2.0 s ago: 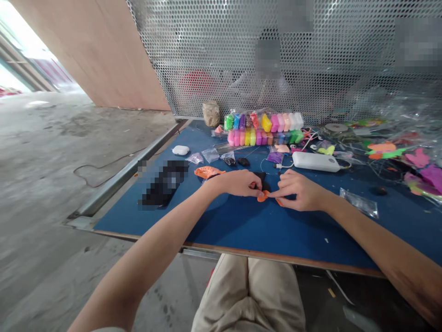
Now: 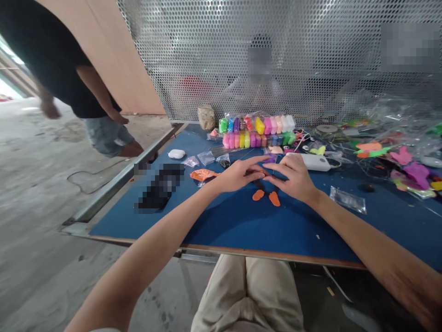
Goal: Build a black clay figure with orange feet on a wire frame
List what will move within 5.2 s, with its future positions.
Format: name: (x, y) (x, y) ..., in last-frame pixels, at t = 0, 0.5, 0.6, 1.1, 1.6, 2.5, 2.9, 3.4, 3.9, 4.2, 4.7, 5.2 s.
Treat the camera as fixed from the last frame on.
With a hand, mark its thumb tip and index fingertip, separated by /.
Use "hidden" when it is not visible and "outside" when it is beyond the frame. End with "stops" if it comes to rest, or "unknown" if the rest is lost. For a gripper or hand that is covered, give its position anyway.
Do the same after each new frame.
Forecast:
left hand: (263, 174)/(272, 161) (264, 178)/(271, 171) (264, 181)/(271, 170) (265, 183)/(269, 176) (254, 171)/(259, 174) (253, 177)/(257, 180) (251, 171)/(256, 176) (247, 177)/(249, 184) (248, 192)/(248, 197) (247, 194)/(246, 198) (252, 179)/(259, 181) (263, 183)/(271, 160)
right hand: (267, 178)/(264, 168) (270, 178)/(260, 171) (268, 181)/(259, 176) (269, 181)/(266, 183) (268, 179)/(265, 180) (261, 190)/(257, 191) (264, 189)/(256, 191) (267, 190)/(258, 193) (270, 192)/(258, 194) (271, 191)/(258, 195) (272, 186)/(260, 187) (271, 183)/(261, 179)

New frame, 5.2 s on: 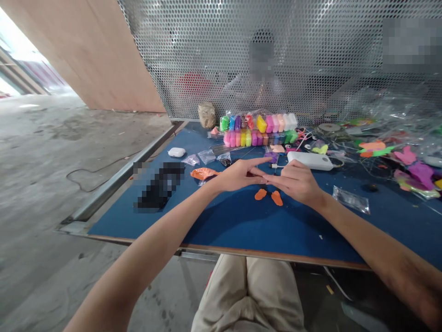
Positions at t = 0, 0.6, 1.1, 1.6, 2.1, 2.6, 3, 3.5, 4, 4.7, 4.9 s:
black clay figure with orange feet: (267, 189) (267, 189) (264, 186) (267, 190) (267, 190) (267, 190) (267, 190) (265, 186) (267, 184) (262, 181) (261, 183)
left hand: (265, 182)/(273, 159) (256, 171)/(260, 172) (258, 178)/(260, 180) (270, 184)/(266, 181) (273, 183)/(275, 181) (272, 184)/(275, 168) (264, 182)/(267, 183) (249, 178)/(244, 179) (252, 174)/(257, 174) (254, 187)/(249, 188) (255, 188)/(250, 188)
right hand: (273, 182)/(262, 179) (272, 186)/(266, 188) (268, 193)/(266, 194) (269, 189)/(272, 187) (268, 189)/(277, 186) (273, 182)/(268, 179) (274, 183)/(270, 183) (277, 179)/(274, 183) (275, 181)/(277, 185) (261, 194)/(256, 196) (259, 196)/(255, 197)

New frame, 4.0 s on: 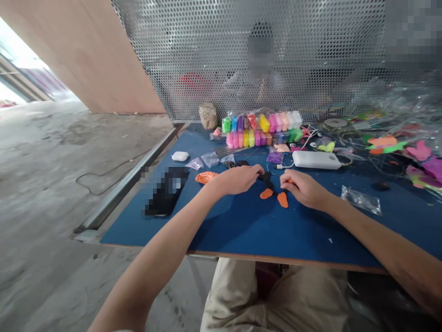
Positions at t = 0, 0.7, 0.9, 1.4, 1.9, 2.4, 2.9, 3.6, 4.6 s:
left hand: (257, 176)/(263, 176) (260, 190)/(255, 190) (261, 191)/(256, 190) (266, 193)/(256, 193) (268, 198)/(255, 196) (269, 192)/(254, 193) (276, 178)/(277, 171) (282, 187)/(285, 181) (265, 175)/(269, 179)
right hand: (282, 183)/(284, 187) (268, 197)/(262, 199) (266, 199)/(261, 200) (271, 198)/(268, 195) (274, 198)/(269, 197) (287, 185)/(271, 168) (290, 179)/(286, 176) (281, 183)/(275, 184) (294, 175)/(288, 173)

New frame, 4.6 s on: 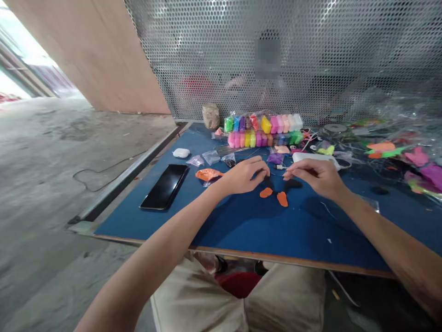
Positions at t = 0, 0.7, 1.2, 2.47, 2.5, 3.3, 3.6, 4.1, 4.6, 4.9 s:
left hand: (265, 173)/(269, 177) (266, 189)/(262, 189) (261, 194)/(262, 192) (259, 196)/(260, 193) (260, 197)/(260, 194) (258, 204)/(254, 195) (260, 205)/(254, 192) (265, 187)/(256, 183) (260, 186)/(264, 174) (262, 192)/(261, 171)
right hand: (293, 173)/(287, 171) (277, 197)/(275, 198) (274, 197)/(265, 199) (283, 190)/(271, 186) (285, 185)/(274, 181) (271, 201)/(261, 189) (271, 198)/(263, 191) (272, 189)/(269, 179) (273, 194)/(261, 178) (281, 184)/(276, 176)

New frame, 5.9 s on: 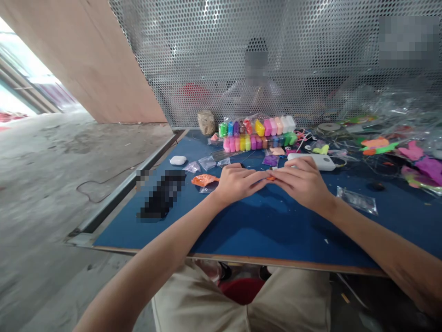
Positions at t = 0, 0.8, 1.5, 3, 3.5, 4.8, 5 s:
black clay figure with orange feet: (271, 179) (273, 180) (266, 181) (258, 195) stops
left hand: (267, 182)/(266, 176) (270, 183)/(270, 178) (264, 181)/(262, 178) (256, 171)/(262, 162) (270, 181)/(274, 172) (266, 171)/(263, 171) (268, 171)/(272, 169)
right hand: (276, 181)/(265, 173) (275, 180)/(269, 180) (273, 184)/(267, 180) (277, 179)/(270, 176) (271, 184)/(264, 179) (294, 162)/(284, 158) (286, 168)/(280, 162)

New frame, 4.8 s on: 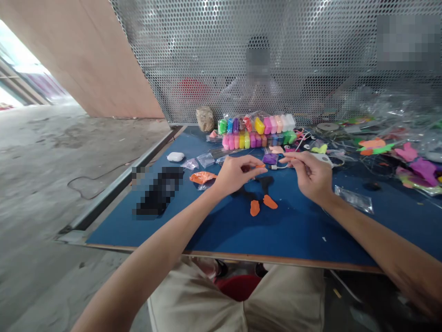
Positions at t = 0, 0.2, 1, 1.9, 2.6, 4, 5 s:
black clay figure with orange feet: (258, 193) (258, 193) (258, 193) (258, 193) (259, 199) stops
left hand: (267, 168)/(263, 169) (269, 169)/(272, 167) (277, 178)/(278, 179) (263, 170)/(264, 172) (272, 191)/(265, 190) (269, 199)/(266, 197) (275, 208)/(273, 203)
right hand: (295, 161)/(284, 156) (286, 166)/(281, 160) (275, 178)/(270, 176) (287, 162)/(282, 161) (288, 200)/(282, 200) (282, 214)/(274, 209) (283, 200)/(281, 201)

